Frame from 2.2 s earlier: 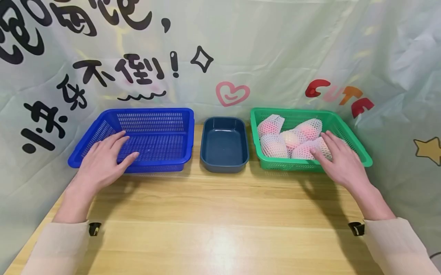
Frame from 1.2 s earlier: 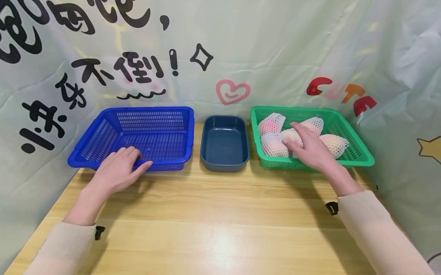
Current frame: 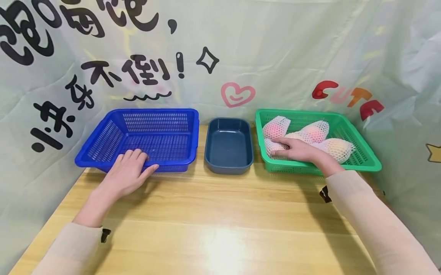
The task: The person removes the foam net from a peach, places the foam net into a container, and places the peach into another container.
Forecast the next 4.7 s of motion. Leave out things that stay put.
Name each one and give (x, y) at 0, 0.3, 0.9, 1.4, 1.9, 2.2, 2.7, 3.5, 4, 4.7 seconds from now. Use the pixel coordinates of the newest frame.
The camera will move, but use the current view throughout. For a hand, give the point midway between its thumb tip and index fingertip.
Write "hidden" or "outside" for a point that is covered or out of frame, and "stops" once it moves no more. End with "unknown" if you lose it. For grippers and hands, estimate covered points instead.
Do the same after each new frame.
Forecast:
yellow peach: (276, 148) (275, 148) (275, 148) (277, 147) (280, 146) (282, 142) (284, 136) (264, 154) (247, 172) (234, 189)
white foam net: (275, 147) (274, 148) (275, 147) (276, 146) (279, 145) (281, 140) (284, 135) (263, 152) (246, 171) (233, 188)
right hand: (275, 146) (274, 147) (274, 147) (278, 145) (282, 138) (287, 133) (288, 127) (263, 148) (245, 169) (230, 188)

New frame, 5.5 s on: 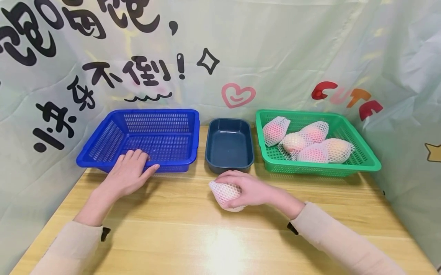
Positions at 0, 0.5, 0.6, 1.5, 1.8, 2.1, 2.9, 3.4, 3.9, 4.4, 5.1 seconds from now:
left hand: (154, 166) (154, 166) (154, 166) (154, 166) (154, 166) (154, 166) (155, 165) (155, 165) (168, 155) (190, 159) (213, 173)
right hand: (223, 195) (222, 195) (222, 195) (248, 165) (269, 155) (290, 153) (296, 163) stops

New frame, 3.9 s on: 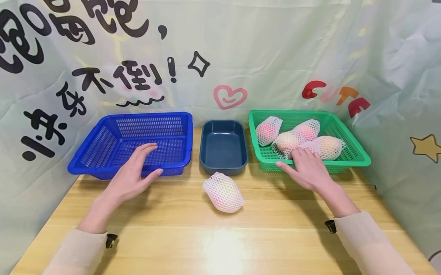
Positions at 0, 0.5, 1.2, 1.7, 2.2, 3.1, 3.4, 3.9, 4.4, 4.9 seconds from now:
yellow peach: (224, 193) (224, 193) (224, 193) (224, 193) (226, 195) (226, 195) (225, 186) (229, 165) (227, 153) (226, 154)
white foam net: (223, 192) (223, 192) (223, 192) (223, 192) (226, 195) (227, 195) (227, 186) (231, 165) (230, 153) (229, 154)
left hand: (162, 159) (183, 162) (207, 175) (221, 187) (231, 190) (230, 195) (229, 185) (232, 167) (232, 157) (231, 157)
right hand: (288, 163) (288, 163) (288, 163) (288, 164) (288, 163) (288, 162) (288, 153) (268, 143) (246, 146) (240, 148)

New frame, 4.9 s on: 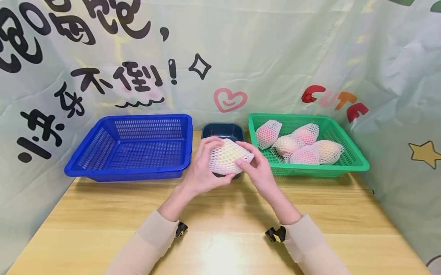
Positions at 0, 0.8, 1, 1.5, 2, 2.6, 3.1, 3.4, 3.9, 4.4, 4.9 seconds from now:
yellow peach: (227, 157) (230, 154) (231, 153) (232, 152) (230, 154) (227, 158) (226, 157) (226, 156) (224, 154) (221, 153) (218, 151)
left hand: (232, 161) (215, 141) (214, 143) (220, 149) (226, 156) (231, 160) (229, 160) (226, 160) (224, 156) (221, 153) (221, 151)
right hand: (240, 152) (247, 149) (247, 149) (249, 148) (245, 151) (240, 154) (241, 153) (242, 153) (246, 154) (249, 152) (252, 151)

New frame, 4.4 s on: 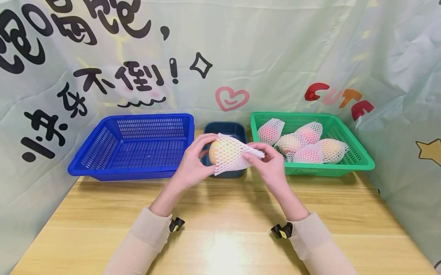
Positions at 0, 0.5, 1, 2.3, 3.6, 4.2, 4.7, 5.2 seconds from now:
yellow peach: (223, 152) (219, 151) (217, 148) (168, 145) (173, 156) stops
white foam net: (234, 154) (238, 153) (242, 151) (217, 155) (215, 159) (215, 158) (221, 159) (221, 159)
left hand: (222, 152) (222, 150) (221, 148) (169, 145) (175, 156) (176, 157) (169, 140) (164, 150)
right hand: (250, 151) (254, 150) (257, 148) (230, 146) (220, 162) (221, 157) (226, 147) (257, 139)

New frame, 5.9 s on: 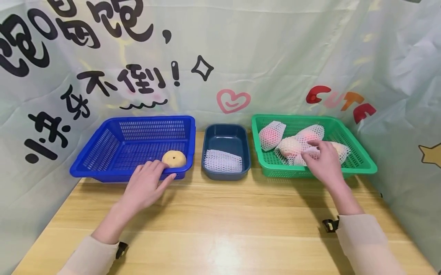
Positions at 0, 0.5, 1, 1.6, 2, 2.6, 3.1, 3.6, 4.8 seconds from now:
pink peach in foam net: (304, 158) (304, 158) (305, 157) (304, 159) (305, 158) (311, 152) (313, 141) (297, 144) (238, 187)
right hand: (311, 148) (319, 152) (312, 154) (308, 159) (307, 156) (314, 144) (320, 133) (302, 134) (239, 183)

